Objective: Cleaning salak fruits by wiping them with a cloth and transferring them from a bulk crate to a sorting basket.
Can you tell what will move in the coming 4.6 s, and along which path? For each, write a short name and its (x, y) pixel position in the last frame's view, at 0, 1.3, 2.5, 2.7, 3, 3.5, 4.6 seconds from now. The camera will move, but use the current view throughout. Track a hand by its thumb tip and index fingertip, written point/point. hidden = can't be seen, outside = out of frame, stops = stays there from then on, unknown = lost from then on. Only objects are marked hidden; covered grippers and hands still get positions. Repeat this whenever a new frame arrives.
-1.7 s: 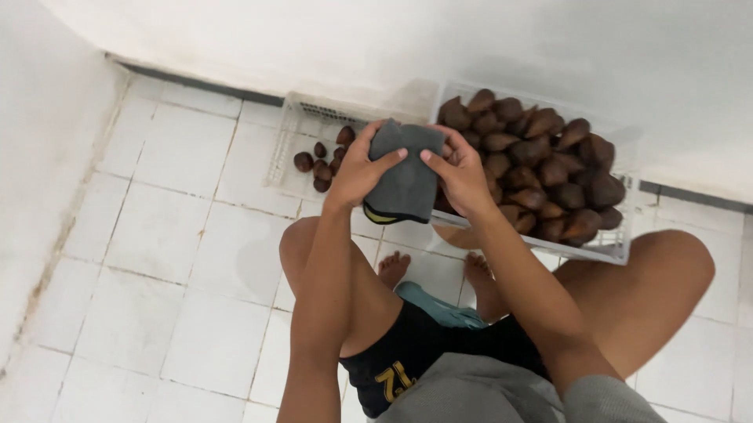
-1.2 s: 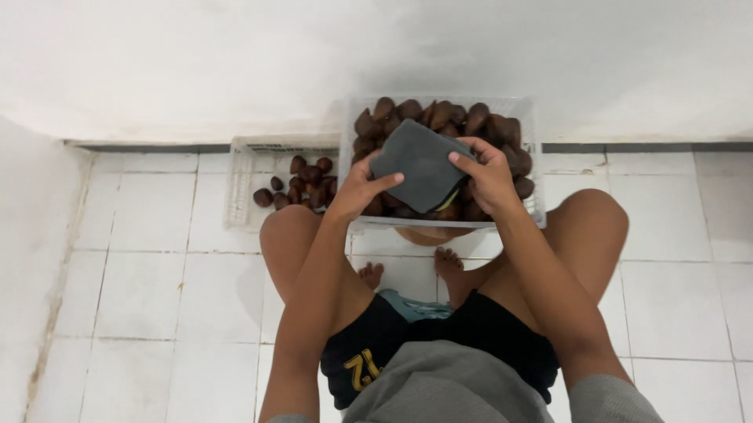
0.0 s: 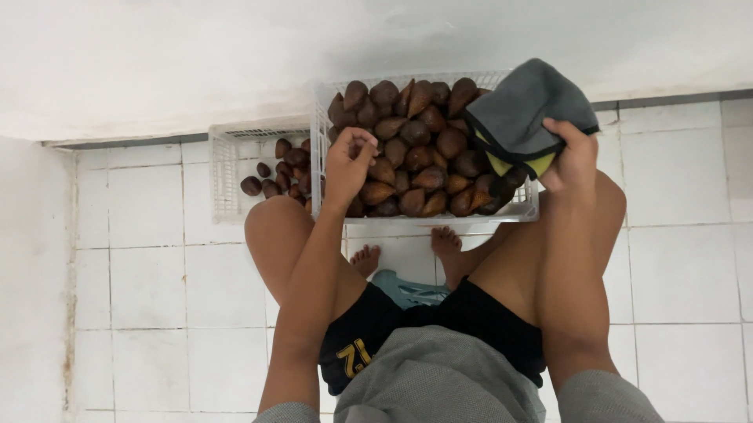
gray and yellow cloth: (529, 115) (424, 167) (501, 126) (501, 126) (498, 128) (494, 129) (438, 139)
brown salak fruit: (376, 192) (376, 192) (376, 192) (376, 192) (376, 192) (381, 190) (393, 173)
left hand: (371, 142)/(373, 141) (415, 170)/(407, 169) (352, 136)/(359, 135) (372, 143)/(376, 141) (386, 155)/(388, 147) (384, 202)/(382, 182) (389, 155)/(401, 158)
right hand: (542, 116)/(553, 101) (476, 127)/(503, 96) (502, 144)/(526, 131) (498, 144)/(520, 133) (498, 144)/(518, 135) (493, 139)/(512, 127) (414, 193)/(442, 118)

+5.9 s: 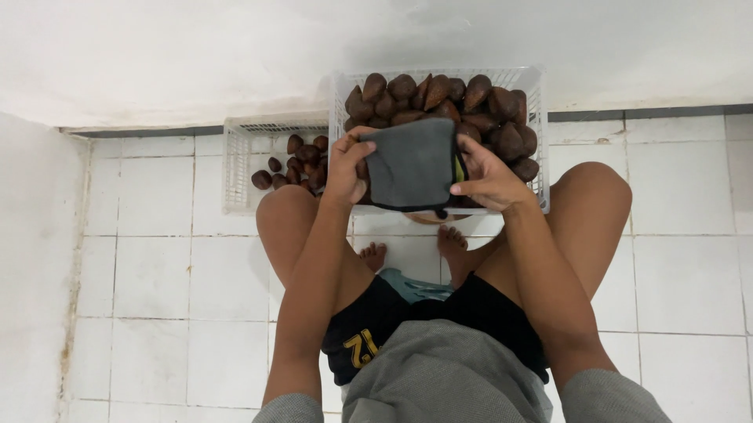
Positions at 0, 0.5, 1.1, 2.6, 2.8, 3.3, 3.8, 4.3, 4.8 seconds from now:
gray and yellow cloth: (412, 165) (409, 161) (407, 159) (420, 165) (427, 172) (423, 160) (418, 150) (440, 163) (488, 127)
brown salak fruit: (361, 169) (356, 167) (350, 164) (355, 171) (364, 178) (358, 171) (368, 171) (386, 174) (396, 152)
left hand: (376, 142)/(380, 134) (367, 141)/(370, 133) (359, 139)/(364, 132) (370, 154)/(377, 146) (383, 163)/(388, 152) (370, 150)/(377, 140) (380, 148)/(382, 141) (401, 154)/(404, 147) (399, 159)/(389, 141)
right hand: (452, 191)/(444, 138) (443, 187)/(437, 139) (442, 204)/(435, 141) (451, 184)/(452, 185) (459, 184)/(457, 184) (453, 168)/(456, 158) (439, 163)/(447, 149) (453, 179)/(451, 148) (481, 148)/(501, 131)

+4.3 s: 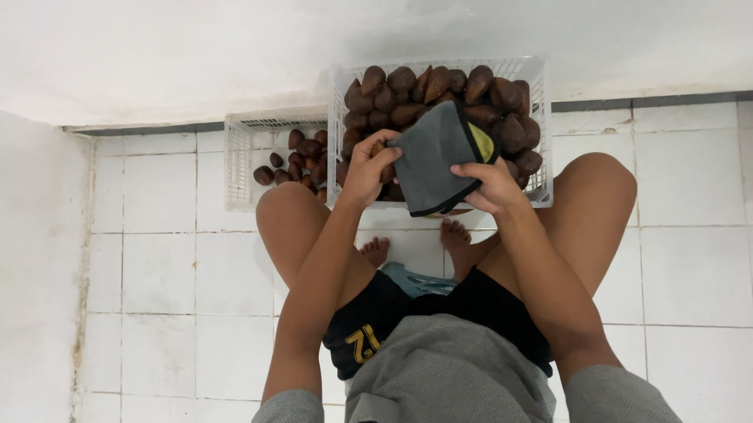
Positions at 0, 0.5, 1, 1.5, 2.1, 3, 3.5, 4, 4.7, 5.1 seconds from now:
gray and yellow cloth: (441, 157) (490, 119) (417, 152) (426, 154) (420, 151) (413, 166) (470, 139) (463, 141) (468, 136) (442, 157)
brown salak fruit: (386, 169) (396, 146) hidden hidden hidden (383, 173) (393, 173) (385, 183) (400, 159) (403, 158)
left hand: (401, 149)/(404, 141) (399, 154)/(389, 136) (429, 172)/(429, 152) (423, 174)/(422, 157) (383, 149)/(389, 127) (406, 172)/(392, 149) (392, 176)/(383, 151) (380, 173)/(386, 165) (404, 162)/(395, 143) (406, 165)/(397, 144)
right hand: (454, 174)/(453, 142) (483, 141)/(503, 123) (418, 172)/(411, 141) (428, 173)/(423, 150) (432, 182)/(418, 165) (421, 187)/(418, 158) (495, 136)/(501, 123) (485, 137)/(493, 126) (490, 129)/(496, 121) (457, 138)/(457, 135)

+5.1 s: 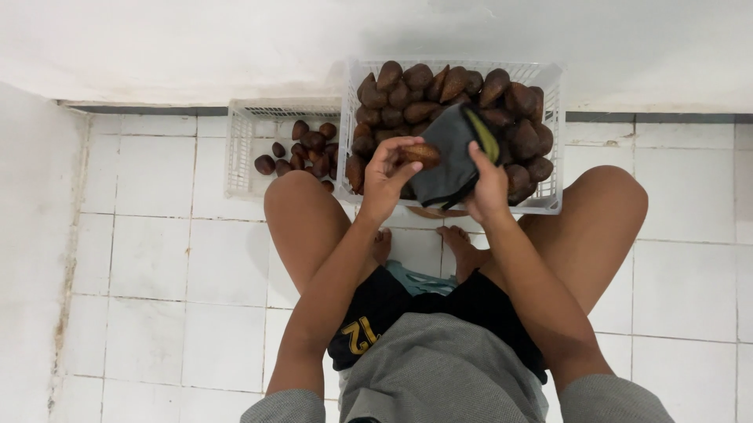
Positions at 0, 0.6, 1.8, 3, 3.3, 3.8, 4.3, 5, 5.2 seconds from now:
gray and yellow cloth: (455, 156) (410, 168) (462, 142) (418, 165) (403, 172) (416, 172) (403, 176) (394, 181) (394, 178)
brown salak fruit: (419, 155) hidden (408, 170) (394, 185) hidden hidden hidden hidden hidden
left hand: (421, 162)/(414, 140) (415, 172)/(411, 167) (404, 178)/(397, 163) (409, 184)/(400, 164) (389, 180)/(386, 167) (400, 181)/(397, 172) (397, 189)/(395, 174) (392, 189)/(391, 175) (389, 196)/(393, 189)
right hand: (473, 139)/(472, 136) (427, 232)/(404, 167) (489, 152)/(507, 155) (425, 187)/(430, 151) (407, 207)/(393, 167) (416, 182)/(413, 160) (400, 192)/(399, 161) (393, 208)/(383, 177) (394, 198)/(389, 170)

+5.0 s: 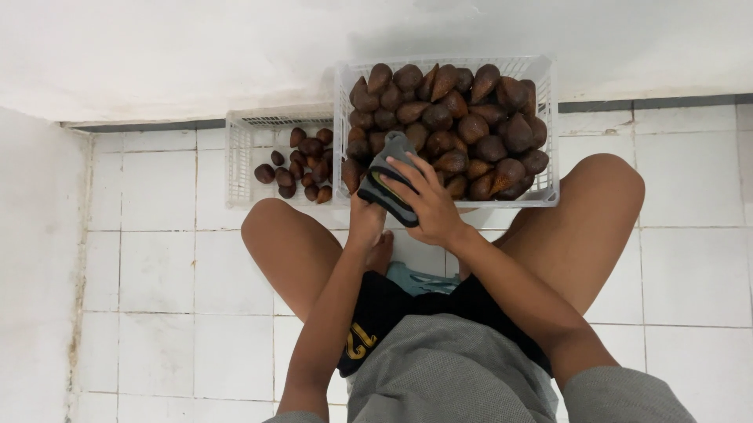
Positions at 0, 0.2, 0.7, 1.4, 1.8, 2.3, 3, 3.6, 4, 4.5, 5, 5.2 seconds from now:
gray and yellow cloth: (389, 179) (390, 177) (393, 178) (425, 158) (432, 153) (431, 157) (445, 154) (456, 152) (445, 155) (426, 165) (448, 152) (446, 166)
brown salak fruit: hidden hidden hidden (408, 172) (416, 170) (421, 175) (412, 178) (418, 167) (427, 166) (424, 167) (421, 167) (413, 168)
left hand: (390, 188)/(389, 175) (388, 196)/(391, 188) (393, 190)/(397, 175) (410, 180)/(399, 162) (422, 172)/(410, 150) (424, 184)/(410, 168) (408, 182)/(402, 163) (403, 172)/(407, 154) (426, 179)/(417, 157) (422, 180)/(417, 162) (408, 175)/(412, 160) (417, 180)/(414, 165)
right hand: (390, 205)/(379, 176) (391, 196)/(384, 168) (393, 197)/(388, 168) (426, 161)/(428, 148) (438, 168)/(439, 138) (428, 148)/(440, 145) (457, 146)/(469, 153) (474, 166)/(475, 144) (448, 161)/(456, 144) (428, 188)/(431, 150) (469, 156)/(463, 145) (453, 187)/(455, 157)

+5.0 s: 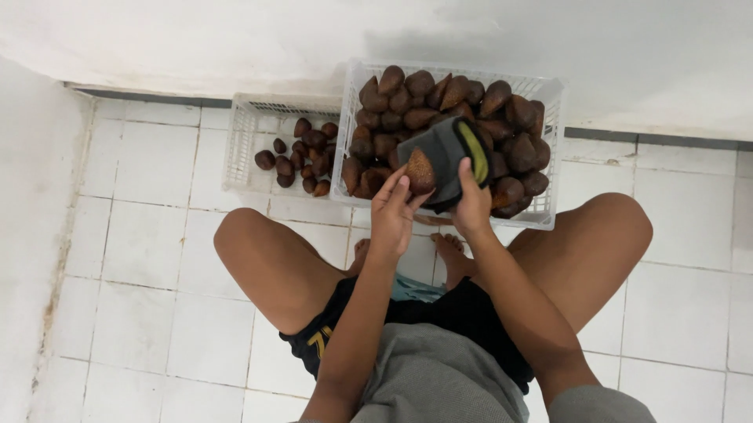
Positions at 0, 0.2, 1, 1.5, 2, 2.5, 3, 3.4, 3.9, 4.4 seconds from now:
gray and yellow cloth: (449, 160) (444, 173) (445, 171) (436, 171) (432, 177) (431, 183) (467, 169) (444, 189) (302, 242) (285, 227)
brown salak fruit: (420, 172) (412, 171) (410, 171) (413, 173) (405, 176) (397, 179) (388, 183) (334, 193) (262, 181) (273, 190)
left hand: (406, 178)/(412, 163) (414, 184)/(414, 169) (412, 180)/(409, 164) (414, 187)/(405, 166) (426, 189)/(421, 170) (421, 192)/(417, 175) (378, 180)/(382, 162) (325, 186)/(334, 174) (268, 173)/(268, 165) (266, 180)/(267, 180)
right hand: (469, 167)/(464, 155) (449, 195)/(455, 166) (457, 193)/(455, 173) (443, 183)/(440, 157) (439, 197)/(433, 166) (423, 211)/(430, 181) (506, 160)/(486, 154) (439, 183)/(444, 176) (299, 219)/(295, 201) (273, 194)/(283, 184)

